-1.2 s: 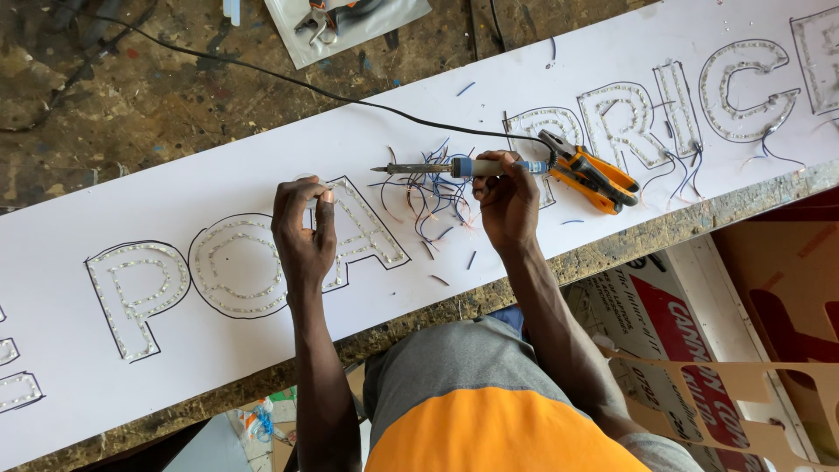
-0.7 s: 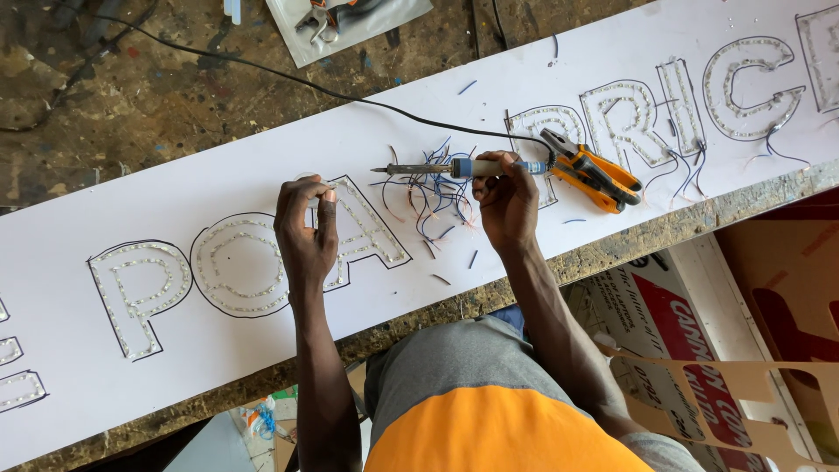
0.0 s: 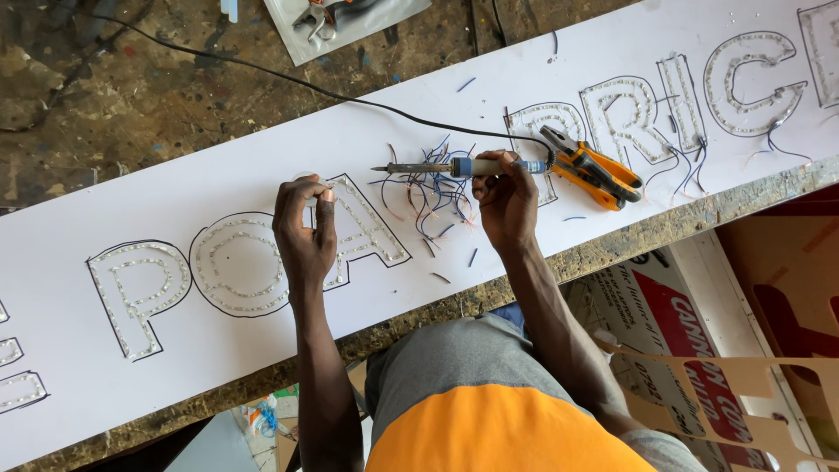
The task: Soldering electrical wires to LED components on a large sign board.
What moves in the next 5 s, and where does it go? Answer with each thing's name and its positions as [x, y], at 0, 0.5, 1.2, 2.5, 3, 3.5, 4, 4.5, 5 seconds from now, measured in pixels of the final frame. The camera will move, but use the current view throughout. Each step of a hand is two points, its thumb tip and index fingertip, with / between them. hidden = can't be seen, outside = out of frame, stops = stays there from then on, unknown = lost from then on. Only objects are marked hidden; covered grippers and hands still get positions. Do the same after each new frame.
blue and grey soldering iron: [461, 167] [462, 167] [455, 174] [436, 175] [436, 175] [437, 175] [438, 177] [450, 170] [464, 164]
short thin wire piece: hidden hidden [336, 188] [343, 177] [343, 177] [343, 178] [343, 178] [343, 182] [356, 222]
left hand: [325, 190]/[327, 195] [325, 191]/[328, 197] [334, 187]/[336, 196] [337, 178]/[339, 189] [339, 180]/[341, 190] [338, 181]/[341, 190] [341, 184]/[343, 191] [340, 187]/[341, 193] [352, 224]/[352, 226]
right hand: [506, 157]/[490, 155] [507, 157]/[492, 156] [497, 169]/[488, 166] [476, 168]/[467, 167] [476, 170]/[468, 169] [476, 170]/[468, 169] [480, 170]/[470, 169] [491, 165]/[481, 165] [507, 161]/[496, 160]

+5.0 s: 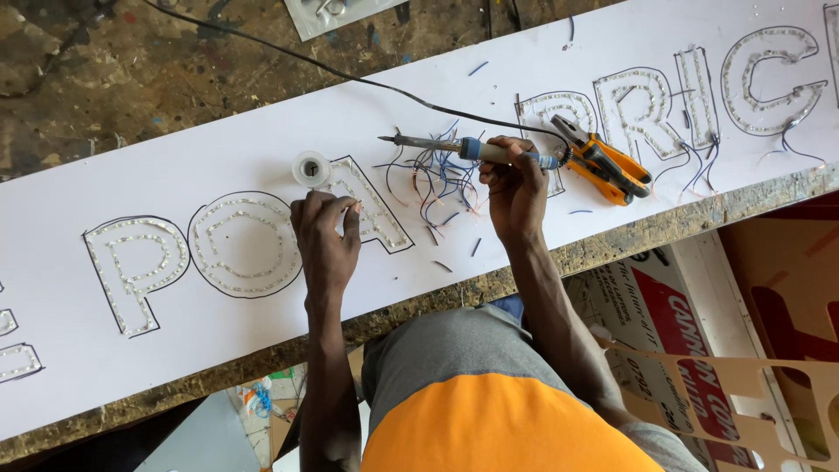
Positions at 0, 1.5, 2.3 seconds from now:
blue and grey soldering iron: [471, 148] [483, 95] [474, 118]
left hand: [354, 206]/[354, 207] [397, 151]/[401, 127] [309, 172]/[311, 171]
right hand: [515, 146]/[504, 145] [531, 96]/[516, 92] [519, 117]/[507, 113]

